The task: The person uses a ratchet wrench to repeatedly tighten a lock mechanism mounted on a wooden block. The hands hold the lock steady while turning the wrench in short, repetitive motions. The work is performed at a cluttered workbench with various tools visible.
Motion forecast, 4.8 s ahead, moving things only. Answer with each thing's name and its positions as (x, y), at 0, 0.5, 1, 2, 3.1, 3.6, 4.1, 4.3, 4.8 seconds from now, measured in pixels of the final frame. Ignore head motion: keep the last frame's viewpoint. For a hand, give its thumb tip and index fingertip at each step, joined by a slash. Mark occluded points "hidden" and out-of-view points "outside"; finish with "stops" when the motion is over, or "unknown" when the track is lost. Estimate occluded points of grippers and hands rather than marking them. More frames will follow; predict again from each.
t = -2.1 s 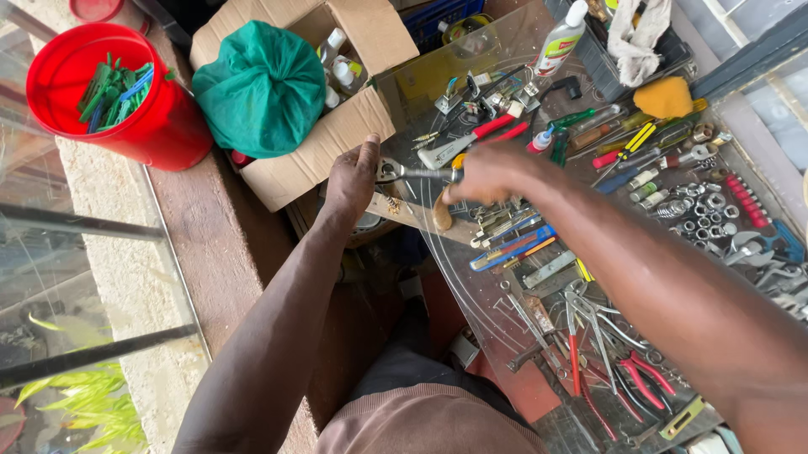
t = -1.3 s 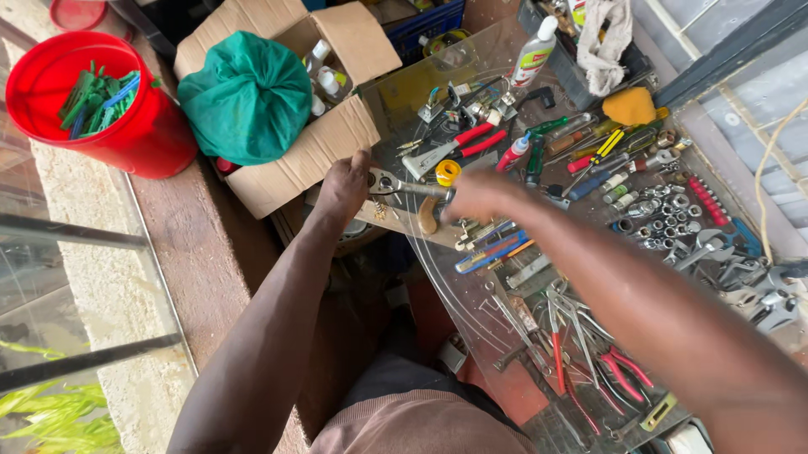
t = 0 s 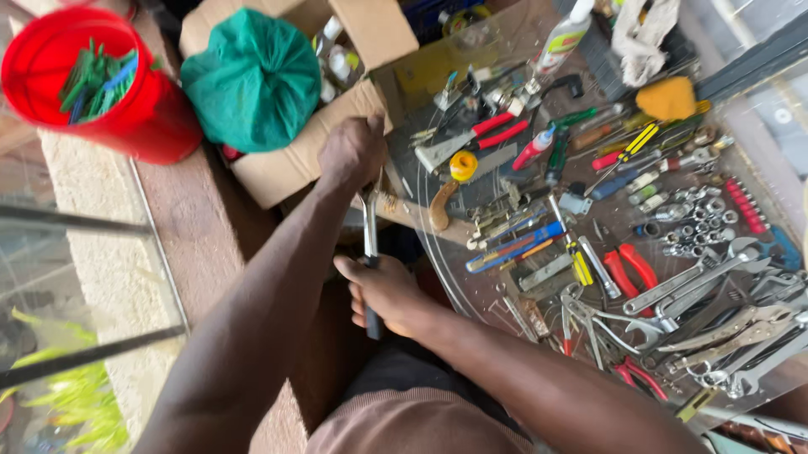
chrome ratchet wrench with black grip: (371, 250) (432, 143) (363, 254) (409, 242) (420, 236) (411, 242) (449, 153) (448, 228) (381, 257)
left hand: (382, 120)/(370, 132) (369, 134)/(361, 143) (385, 124)/(375, 140) (383, 134)/(373, 148) (382, 132)/(371, 140) (380, 129)/(380, 151) (371, 133)/(376, 161) (389, 142)/(380, 157) (374, 129)/(367, 146)
right hand: (341, 265)/(357, 281) (464, 143)/(459, 130) (338, 256)/(341, 269) (382, 255)/(403, 275) (395, 254)/(423, 269) (391, 273)/(415, 278) (462, 179)/(495, 159) (431, 253)/(457, 261) (351, 284)/(376, 299)

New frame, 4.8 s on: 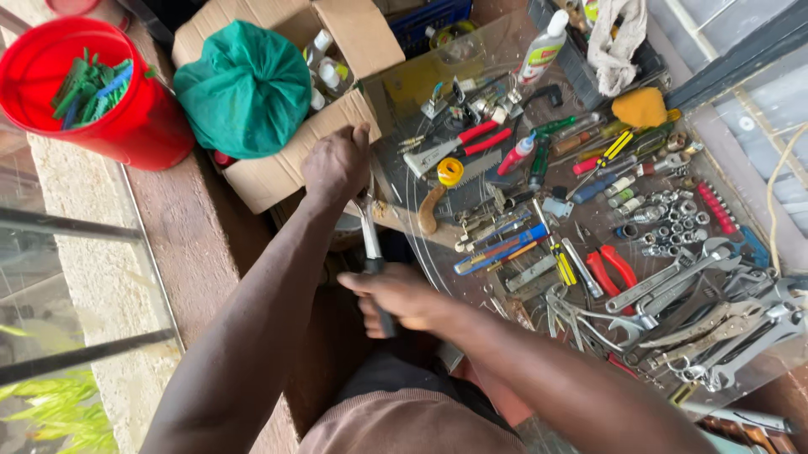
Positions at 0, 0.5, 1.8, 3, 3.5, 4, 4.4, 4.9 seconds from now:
chrome ratchet wrench with black grip: (372, 252) (428, 137) (434, 225) (401, 203) (440, 215) (361, 252) (446, 147) (445, 173)
left hand: (363, 127)/(357, 144) (363, 135)/(357, 154) (386, 144)/(366, 167) (380, 142)/(384, 175) (384, 133)/(374, 164) (391, 126)/(381, 153) (378, 136)/(373, 164) (380, 143)/(369, 160)
right hand: (343, 278)/(368, 293) (454, 150)/(453, 120) (429, 258)/(454, 257) (393, 192)/(406, 216) (433, 233)/(447, 244) (332, 276)/(339, 287) (478, 170)/(471, 136) (419, 150)/(431, 175)

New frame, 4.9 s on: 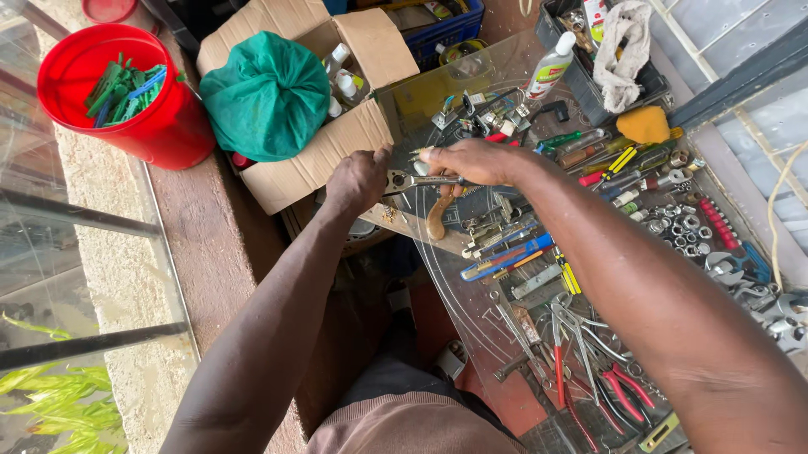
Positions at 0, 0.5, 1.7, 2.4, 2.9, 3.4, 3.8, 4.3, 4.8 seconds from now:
chrome ratchet wrench with black grip: (449, 180) (449, 187) (394, 249) (452, 162) (434, 239) (393, 262) (451, 199) (446, 208) (453, 200)
left hand: (388, 151)/(376, 167) (391, 148)/(385, 164) (380, 144)/(378, 146) (383, 154)/(376, 164) (390, 138)/(377, 156) (389, 143)/(378, 164) (382, 169)/(383, 151) (386, 144)/(378, 166) (384, 140)/(377, 173)
right hand: (426, 157)/(436, 182) (409, 200)/(412, 173) (374, 275)/(385, 285) (485, 186)/(467, 156) (419, 260)/(437, 277) (368, 288)/(383, 300) (452, 223)/(455, 212) (405, 190)/(427, 221) (451, 227)/(470, 229)

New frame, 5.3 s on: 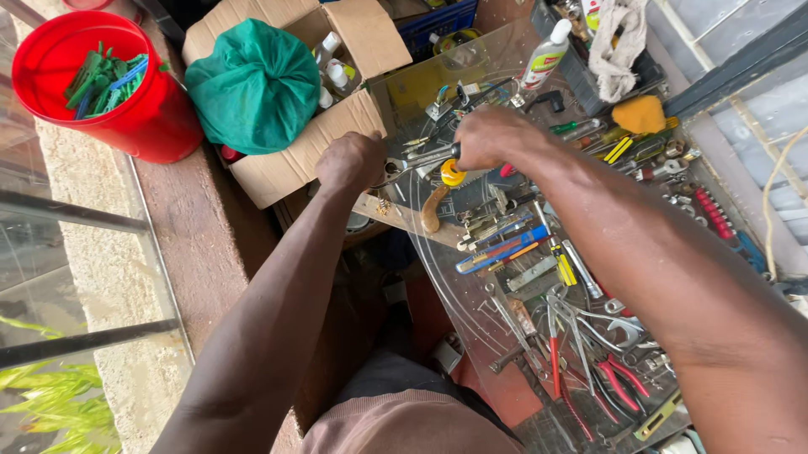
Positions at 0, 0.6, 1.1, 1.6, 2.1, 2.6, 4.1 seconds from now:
chrome ratchet wrench with black grip: (442, 154) (383, 246) (430, 220) (442, 196) (426, 246) (430, 239) (373, 269)
left hand: (380, 127)/(367, 161) (387, 119)/(361, 136) (382, 111)/(369, 138) (385, 118)/(371, 140) (394, 122)/(376, 147) (393, 122)/(376, 147) (403, 128)/(388, 152)
right hand: (462, 170)/(468, 154) (361, 255)/(378, 277) (417, 253)/(432, 246) (440, 226)/(464, 216) (395, 198)/(397, 204) (404, 192)/(404, 219) (343, 275)/(357, 295)

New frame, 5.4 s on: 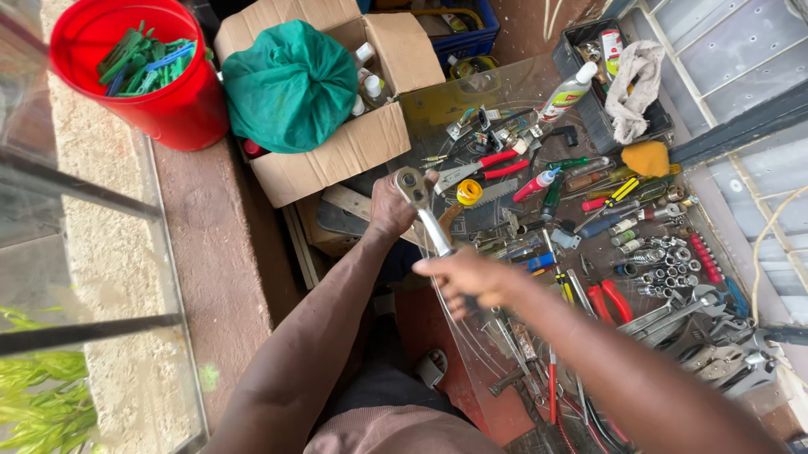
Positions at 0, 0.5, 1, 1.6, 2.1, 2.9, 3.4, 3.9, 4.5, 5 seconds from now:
chrome ratchet wrench with black grip: (439, 241) (456, 224) (451, 191) (436, 239) (449, 176) (426, 253) (444, 229) (468, 187) (455, 162) (436, 231)
left hand: (436, 177)/(417, 196) (425, 186)/(423, 193) (409, 181)/(410, 185) (415, 181)/(402, 196) (414, 194)/(418, 185) (434, 183)/(418, 204) (433, 191)/(411, 200) (428, 186)/(426, 192) (417, 182)/(417, 182) (411, 171)/(405, 193)
right hand: (415, 265)/(439, 282) (450, 256)/(469, 252) (462, 215)/(498, 208) (424, 271)/(447, 269) (479, 180)/(482, 172) (424, 199)/(406, 224) (421, 190)/(426, 239) (485, 210)/(505, 199) (480, 167)/(499, 156) (430, 266)/(459, 276)

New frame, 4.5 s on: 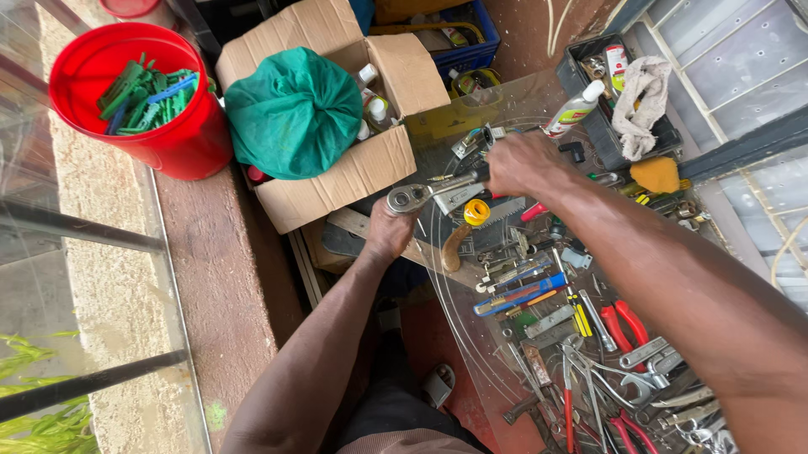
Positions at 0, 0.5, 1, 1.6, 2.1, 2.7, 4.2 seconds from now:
chrome ratchet wrench with black grip: (462, 180) (446, 251) (420, 274) (453, 175) (450, 218) (436, 264) (414, 274)
left hand: (424, 201)/(424, 200) (418, 190)/(413, 212) (430, 199)/(411, 221) (426, 210)/(423, 198) (417, 186)/(406, 204) (425, 207)/(408, 222) (424, 203)/(413, 222)
right hand: (487, 185)/(506, 173) (440, 286)/(469, 296) (401, 306)/(414, 328) (500, 174)/(498, 171) (465, 241)/(496, 251) (427, 304)/(444, 306) (391, 295)/(406, 310)

